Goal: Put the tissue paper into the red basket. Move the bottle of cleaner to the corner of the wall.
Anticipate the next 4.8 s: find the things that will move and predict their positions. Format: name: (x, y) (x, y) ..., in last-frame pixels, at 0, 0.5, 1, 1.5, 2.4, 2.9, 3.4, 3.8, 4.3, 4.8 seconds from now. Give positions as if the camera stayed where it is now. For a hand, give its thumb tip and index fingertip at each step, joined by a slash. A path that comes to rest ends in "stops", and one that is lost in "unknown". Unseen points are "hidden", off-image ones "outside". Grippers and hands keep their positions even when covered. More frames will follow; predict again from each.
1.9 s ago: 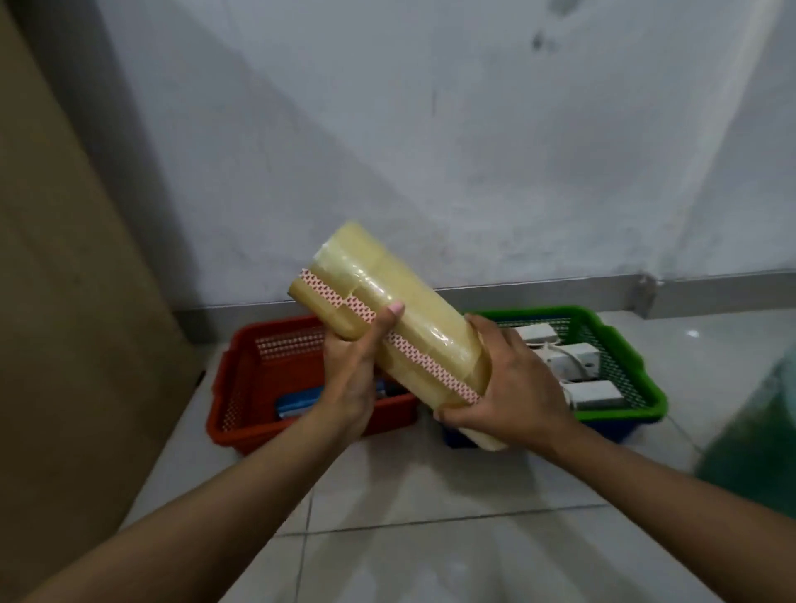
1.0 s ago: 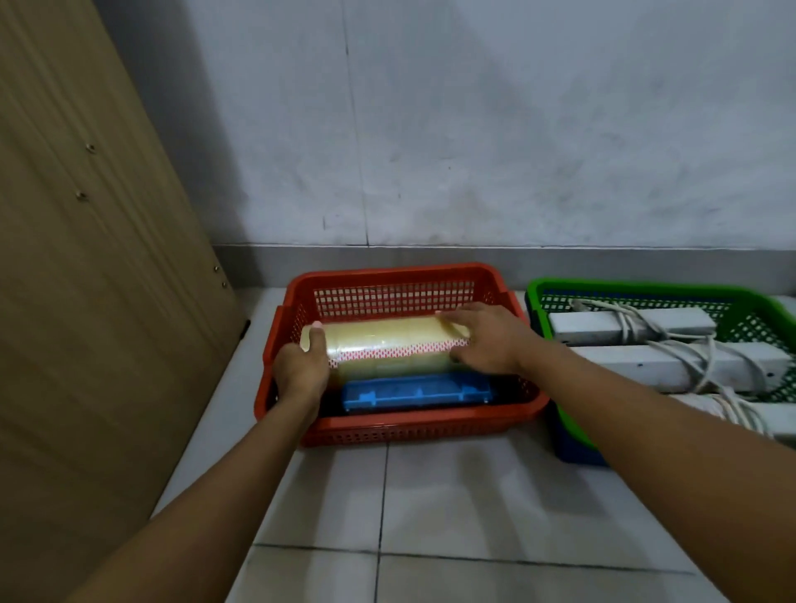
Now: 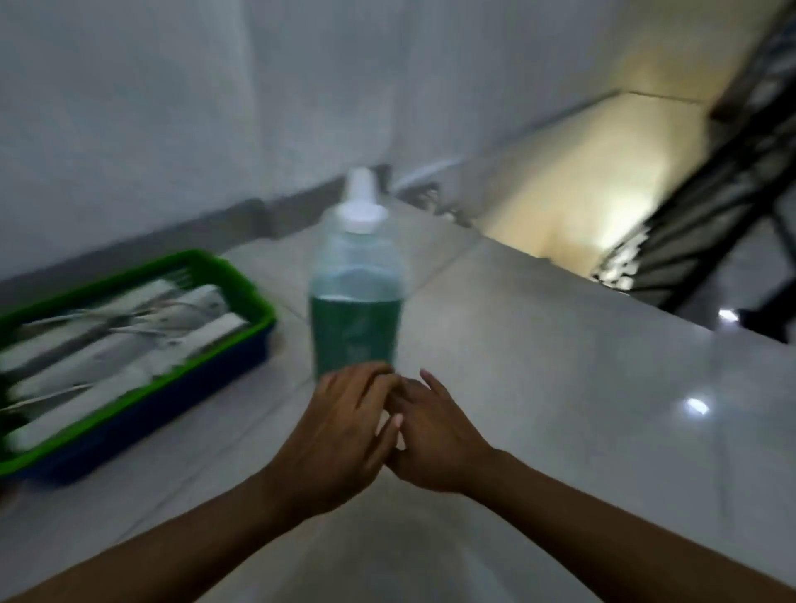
small white plastic container: hidden outside (641, 594) (292, 504) outside outside outside outside stops
jug of green cleaner: (357, 292) (357, 292) (357, 292) (357, 292) (357, 292) (357, 292) (357, 292) (357, 292) (376, 314) (353, 292)
left hand: (399, 414)/(400, 389) (644, 544)/(634, 501) (572, 529)/(551, 508) (317, 509)/(290, 465) outside outside outside (125, 228)/(135, 221) (341, 237)/(345, 213) (355, 244)/(332, 200)
right hand: (376, 429)/(360, 384) (667, 564)/(721, 518) (578, 516)/(577, 441) (294, 409)/(340, 363) outside outside outside (56, 153)/(54, 101) (327, 275)/(388, 226) (310, 261)/(359, 225)

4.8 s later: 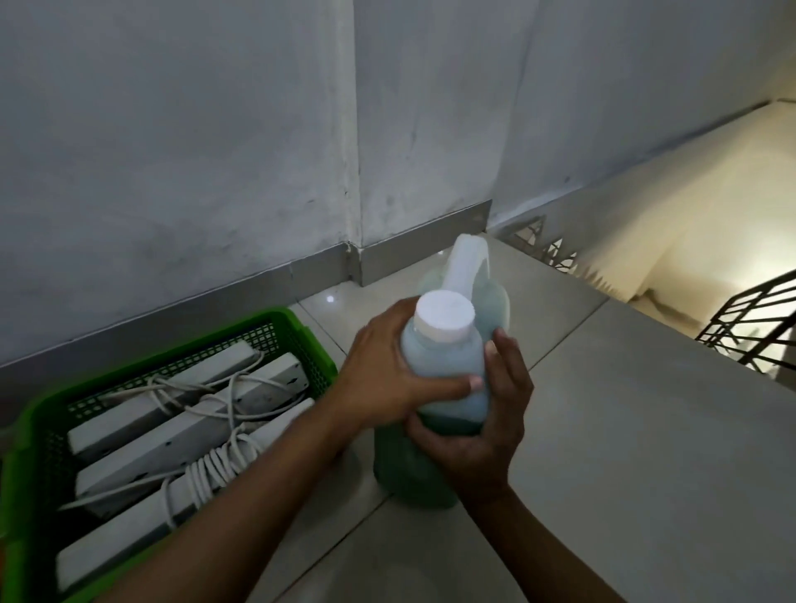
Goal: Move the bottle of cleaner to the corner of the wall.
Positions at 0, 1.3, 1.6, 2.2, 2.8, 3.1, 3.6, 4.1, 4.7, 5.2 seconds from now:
jug of green cleaner: (445, 379) (371, 272) (365, 268) (354, 238) (351, 229) stops
green plastic basket: (174, 454) (174, 454) (174, 454) (174, 454) (174, 454) (203, 432) (237, 359) (240, 343) (226, 348) (226, 348)
left hand: (480, 382)/(447, 301) (387, 250)/(320, 202) (356, 257)/(315, 198) (310, 210)/(304, 193) (290, 342)/(273, 322) (236, 539)/(227, 431) (249, 433)/(249, 368) (267, 420)/(244, 353) outside outside
right hand: (410, 391)/(483, 345) (367, 201)/(366, 197) (357, 203)/(366, 194) (331, 165)/(357, 169) (281, 290)/(278, 248) (306, 370)/(300, 323) (323, 302)/(318, 294) (302, 305)/(291, 296) outside (33, 549)/(53, 504)

